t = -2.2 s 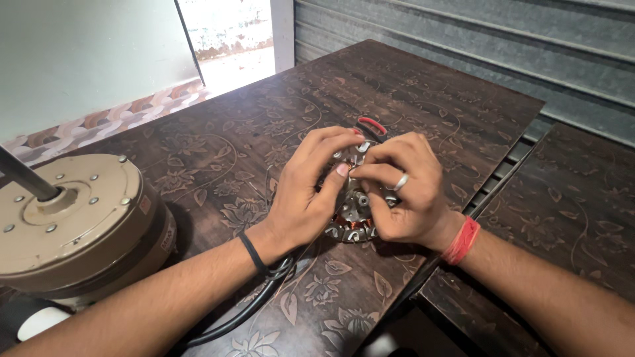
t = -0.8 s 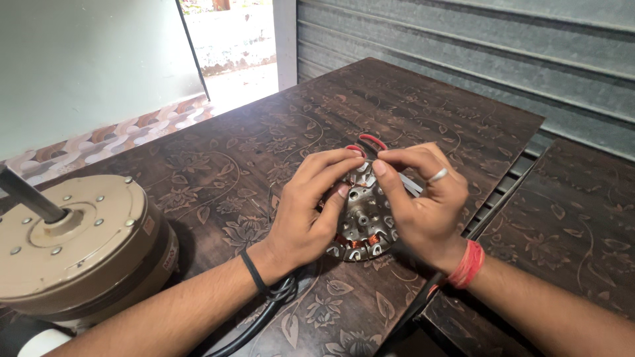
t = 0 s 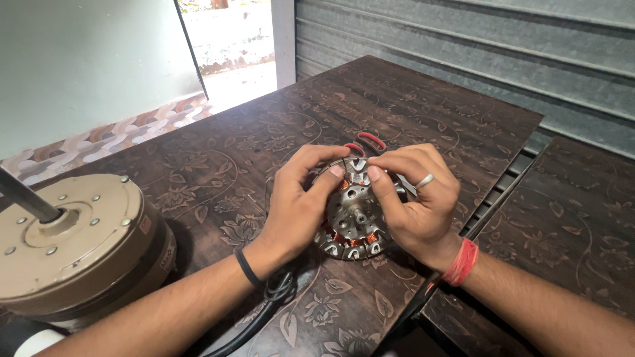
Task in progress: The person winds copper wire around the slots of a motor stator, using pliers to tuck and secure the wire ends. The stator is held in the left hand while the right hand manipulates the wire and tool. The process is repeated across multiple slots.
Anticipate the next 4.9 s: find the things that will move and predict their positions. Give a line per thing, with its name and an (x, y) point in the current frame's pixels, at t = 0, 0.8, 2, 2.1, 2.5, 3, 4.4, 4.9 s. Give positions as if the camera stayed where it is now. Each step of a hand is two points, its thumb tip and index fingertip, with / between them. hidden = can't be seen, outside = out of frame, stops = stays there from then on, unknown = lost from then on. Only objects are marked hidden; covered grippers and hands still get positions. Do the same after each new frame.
thin copper wire strand: (360, 164) (356, 158) (364, 195) (360, 199) (346, 234) (334, 244) (318, 238) (348, 236)
left hand: (337, 168)/(344, 154) (333, 165)/(353, 160) (356, 184)/(362, 183) (355, 184)/(362, 181) (356, 185)/(357, 183) (346, 178)/(350, 179) (349, 179)/(345, 150) (330, 201)/(354, 197)
right hand: (373, 168)/(376, 162) (376, 165)/(377, 158) (379, 189)/(382, 193) (371, 205)/(374, 206) (329, 320)/(316, 323) (372, 170)/(365, 171) (355, 189)/(358, 176) (341, 324)/(336, 309)

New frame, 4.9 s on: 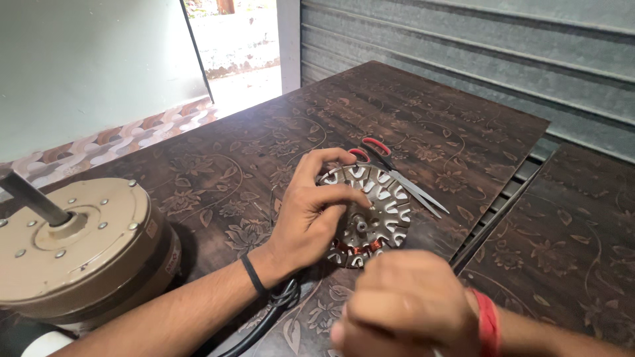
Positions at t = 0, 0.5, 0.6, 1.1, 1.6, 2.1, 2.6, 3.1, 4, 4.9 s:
thin copper wire strand: (355, 243) (373, 171) (376, 168) (374, 170) (395, 167) (390, 163) (385, 159) (380, 156) (354, 194) (360, 166)
left hand: (336, 207)/(361, 204) (337, 193)/(349, 170) (333, 198)/(351, 176) (329, 196)/(357, 163) (332, 215)/(376, 174) (345, 207)/(373, 162) (342, 200)/(363, 146) (341, 203)/(364, 140) (337, 196)/(360, 158) (337, 170)/(354, 170)
right hand: (349, 332)/(343, 318) (416, 156)/(427, 149) (421, 149)/(430, 144) (410, 159)/(423, 148) (421, 159)/(430, 147) (440, 148)/(440, 125) (401, 201)/(400, 129) (398, 165)/(398, 149) (365, 196)/(374, 189) (377, 170)/(389, 176)

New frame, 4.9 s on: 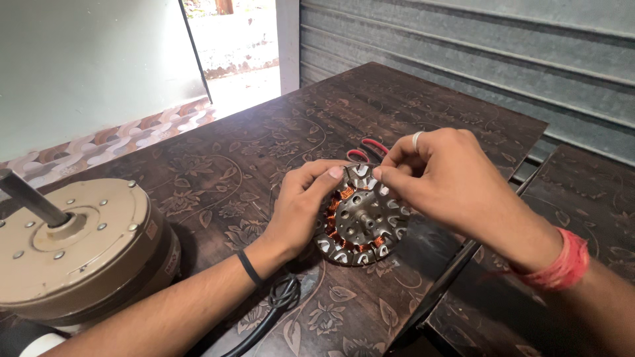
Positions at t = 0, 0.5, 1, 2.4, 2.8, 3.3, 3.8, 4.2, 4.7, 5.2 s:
scissors with red and black handles: (375, 154) (375, 154) (375, 154) (391, 166) (455, 77) (482, 151) (439, 159) (516, 115) (391, 146) (389, 140)
thin copper wire strand: (361, 166) (370, 185) (370, 196) (360, 223) (361, 225) (360, 226) (358, 229) (357, 229) (346, 229) (347, 240)
left hand: (337, 170)/(355, 169) (354, 184)/(360, 187) (351, 183)/(360, 188) (354, 181)/(358, 191) (359, 185)/(361, 191) (358, 187)/(361, 190) (358, 188)/(362, 189) (355, 190)/(360, 191) (349, 188)/(353, 165) (357, 189)/(355, 170)
right hand: (378, 170)/(389, 175) (384, 176)/(398, 183) (382, 201)/(401, 210) (417, 203)/(422, 195) (429, 123)/(423, 127) (400, 169)/(392, 168) (381, 179)/(377, 175) (449, 140)/(444, 142) (405, 171)/(411, 167) (406, 177)/(391, 169)

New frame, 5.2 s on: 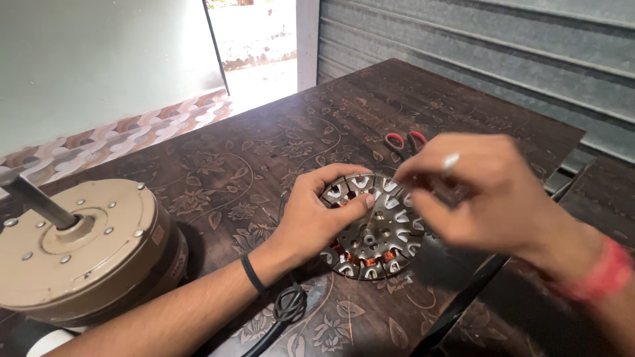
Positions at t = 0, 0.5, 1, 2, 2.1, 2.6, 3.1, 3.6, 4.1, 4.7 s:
thin copper wire strand: (357, 253) (364, 209) (371, 198) (387, 175) (389, 183) (361, 208) (365, 203) (379, 181) (373, 199) (377, 219)
left hand: (370, 199)/(369, 178) (358, 194)/(367, 170) (349, 209)/(379, 206) (334, 202)/(370, 167) (334, 207)/(376, 172) (340, 215)/(375, 156) (345, 195)/(362, 151) (358, 188)/(364, 160) (356, 190)/(368, 177) (357, 193)/(364, 198)
right hand: (424, 191)/(408, 182) (379, 227)/(366, 209) (390, 302)/(369, 295) (401, 182)/(401, 167) (400, 186)/(395, 169) (370, 217)/(374, 207) (372, 214)/(376, 203) (391, 187)/(386, 166) (383, 194)/(393, 187) (394, 232)/(411, 238)

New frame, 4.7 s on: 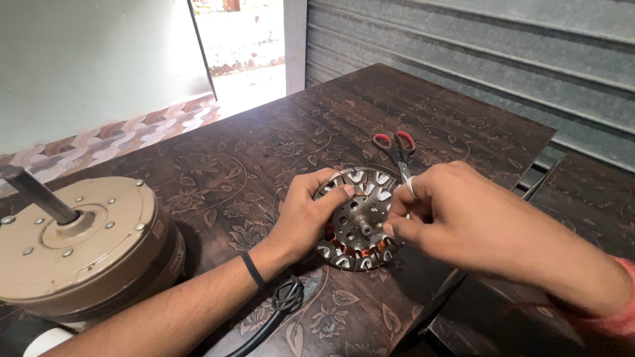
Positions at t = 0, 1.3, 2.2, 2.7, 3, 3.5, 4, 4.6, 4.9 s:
thin copper wire strand: (369, 213) (362, 218) (361, 213) (374, 234) (370, 229) (363, 236) (352, 193) (373, 202) (381, 196)
left hand: (349, 189)/(356, 194) (358, 197)/(355, 193) (355, 190)/(347, 179) (362, 287)/(332, 276) (343, 330)/(327, 322) (372, 351)/(360, 344) (338, 178)/(345, 164) (344, 211)/(369, 190) (367, 204)/(366, 193)
right hand: (386, 225)/(402, 231) (387, 193)/(385, 168) (368, 197)/(376, 168) (386, 193)/(390, 169) (385, 197)/(388, 172) (371, 204)/(369, 188) (369, 203)/(371, 189) (392, 210)/(395, 201) (395, 199)/(397, 192)

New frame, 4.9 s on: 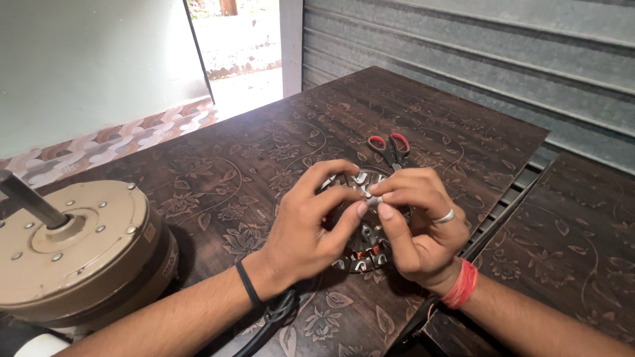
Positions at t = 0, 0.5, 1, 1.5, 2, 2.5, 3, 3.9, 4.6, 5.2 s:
thin copper wire strand: (372, 200) (374, 173) (364, 194) (369, 185) (365, 175) (356, 176) (369, 176) (360, 188) hidden hidden
left hand: (359, 208)/(358, 197) (335, 212)/(362, 178) (336, 207)/(354, 173) (338, 191)/(346, 168) (336, 189)/(350, 176) (344, 198)/(350, 172) (341, 203)/(354, 174) (340, 207)/(353, 172) (354, 194)/(347, 172) (351, 195)/(346, 174)
right hand: (386, 203)/(388, 197) (377, 182)/(385, 175) (372, 198)/(383, 193) (375, 184)/(387, 185) (376, 183)/(385, 181) (366, 183)/(370, 174) (378, 171)/(382, 169) (371, 188)/(376, 182) (407, 246)/(391, 221) (385, 219)/(385, 196)

